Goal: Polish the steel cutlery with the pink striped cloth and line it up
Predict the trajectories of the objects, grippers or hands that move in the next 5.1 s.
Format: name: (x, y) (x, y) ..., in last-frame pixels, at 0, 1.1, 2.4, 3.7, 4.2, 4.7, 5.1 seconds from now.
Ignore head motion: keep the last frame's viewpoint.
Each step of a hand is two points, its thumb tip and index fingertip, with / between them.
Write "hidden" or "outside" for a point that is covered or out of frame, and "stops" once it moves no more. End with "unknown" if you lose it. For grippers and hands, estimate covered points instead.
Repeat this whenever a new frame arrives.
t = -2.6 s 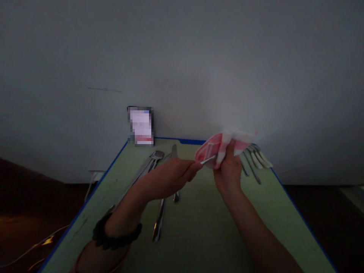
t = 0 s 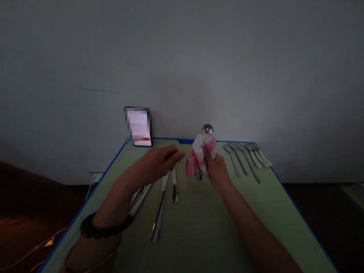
pink and white striped cloth: (200, 155) (214, 176) (204, 181) (213, 178) (219, 179) (222, 177) (219, 169)
round steel spoon: (204, 152) (192, 164) (198, 169) (194, 168) (194, 168) (194, 166) (195, 149)
right hand: (205, 150)/(203, 161) (213, 173)/(211, 179) (204, 177)/(203, 179) (212, 176)/(211, 179) (218, 175)/(218, 181) (221, 175)/(219, 181) (218, 165)/(214, 168)

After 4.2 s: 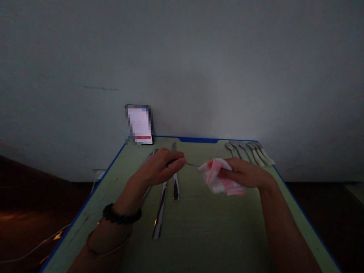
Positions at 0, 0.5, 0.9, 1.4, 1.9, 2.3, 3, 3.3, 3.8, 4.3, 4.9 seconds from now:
pink and white striped cloth: (220, 177) (223, 175) (220, 167) (227, 154) (219, 148) (206, 145) (212, 146) (217, 147) (213, 151) (208, 161) (208, 168)
round steel spoon: (195, 166) (194, 164) (195, 147) (172, 142) (182, 167) (190, 172) (201, 164) (201, 162) (191, 160) (172, 147) (214, 154)
left hand: (185, 160)/(176, 171) (182, 161)/(178, 167) (186, 151)/(189, 135) (172, 131)/(178, 140) (195, 150)/(194, 164) (204, 161)/(202, 173) (205, 165)/(202, 179) (202, 166)/(197, 180) (192, 162)/(184, 176) (171, 153)/(167, 167) (211, 168)/(213, 173)
right hand: (219, 173)/(219, 179) (222, 173)/(220, 179) (219, 162)/(215, 166) (231, 151)/(222, 146) (227, 134)/(219, 132) (208, 146)/(205, 145) (217, 143)/(214, 144) (221, 140)/(217, 144) (217, 142)/(213, 149) (209, 158)/(212, 163) (209, 151)/(207, 158)

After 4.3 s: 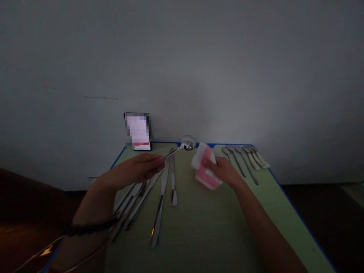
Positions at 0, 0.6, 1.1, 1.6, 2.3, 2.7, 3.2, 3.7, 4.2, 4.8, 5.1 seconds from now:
pink and white striped cloth: (205, 166) (205, 173) (199, 163) stops
round steel spoon: (169, 154) (210, 159) (251, 165) (235, 158) (232, 160) (230, 162) stops
left hand: (168, 160)/(165, 173) (208, 174)/(209, 178) (223, 171)/(221, 165) (223, 168)/(222, 159) unknown
right hand: (205, 164)/(209, 168) (205, 157)/(204, 163) (244, 161)/(249, 168) (232, 154)/(233, 158) (230, 156)/(231, 158) (229, 158)/(230, 160) (227, 157)/(228, 157) (228, 159)/(232, 161) (228, 159)/(231, 161) (230, 162)/(233, 164) (233, 162)/(235, 166)

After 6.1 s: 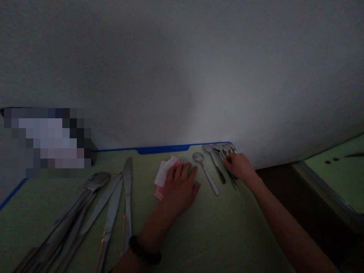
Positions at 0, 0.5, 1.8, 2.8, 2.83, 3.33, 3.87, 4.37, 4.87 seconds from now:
small steel spoon: (226, 165) (225, 164) (220, 164) (199, 172) (199, 172) (195, 177) stops
left hand: (198, 183)/(198, 169) (198, 183)/(197, 169) (198, 183)/(197, 169) (196, 166)/(197, 168) stops
right hand: (225, 160)/(227, 163) (223, 158)/(226, 161) (214, 162)/(217, 166) (201, 178)/(199, 180) (201, 178)/(198, 180) (219, 162)/(221, 167) (217, 160)/(219, 162) (217, 164)/(218, 164) unknown

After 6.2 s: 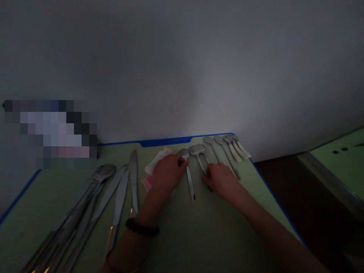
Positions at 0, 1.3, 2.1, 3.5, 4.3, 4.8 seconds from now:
pink and white striped cloth: (155, 167) (155, 167) (155, 167) (155, 167) (149, 172) (147, 172)
round steel spoon: (201, 165) (198, 166) (197, 166) (197, 165) (203, 155) (204, 154)
round steel spoon: (208, 163) (210, 164) (212, 169) (198, 162) (204, 154) (205, 154)
small steel spoon: (189, 174) (191, 176) (187, 176) (182, 173) (182, 173) (192, 167)
left hand: (189, 162)/(186, 166) (200, 174)/(198, 156) (190, 169)/(195, 158) (187, 170)/(187, 153) (172, 158)/(175, 146) (178, 163)/(179, 154)
right hand: (206, 176)/(208, 176) (226, 159)/(225, 161) (208, 166)/(212, 167) (197, 160)/(199, 158) (187, 161)/(197, 157) (196, 171)/(195, 171)

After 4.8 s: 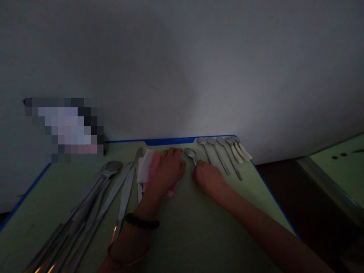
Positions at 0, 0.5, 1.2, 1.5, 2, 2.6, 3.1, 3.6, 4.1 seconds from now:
pink and white striped cloth: (152, 170) (151, 170) (151, 170) (151, 170) (151, 170) (151, 170) (151, 170) (164, 184) (154, 174)
small steel spoon: (196, 166) (201, 165) (222, 155) (220, 154) (220, 154) (219, 154) (220, 154) (219, 159) (219, 159)
left hand: (183, 162)/(184, 153) (183, 162)/(183, 153) (183, 162)/(183, 152) (183, 162)/(183, 153) (183, 162)/(183, 154) (183, 162)/(183, 153) (183, 162)/(184, 153) (162, 168)/(162, 158) (100, 199)/(96, 189)
right hand: (200, 170)/(198, 170) (203, 170)/(204, 172) (224, 152)/(225, 154) (220, 153)/(221, 153) (220, 155)/(221, 154) (220, 156)/(223, 157) (219, 153)/(223, 154) (183, 176)/(185, 163) (160, 194)/(159, 178)

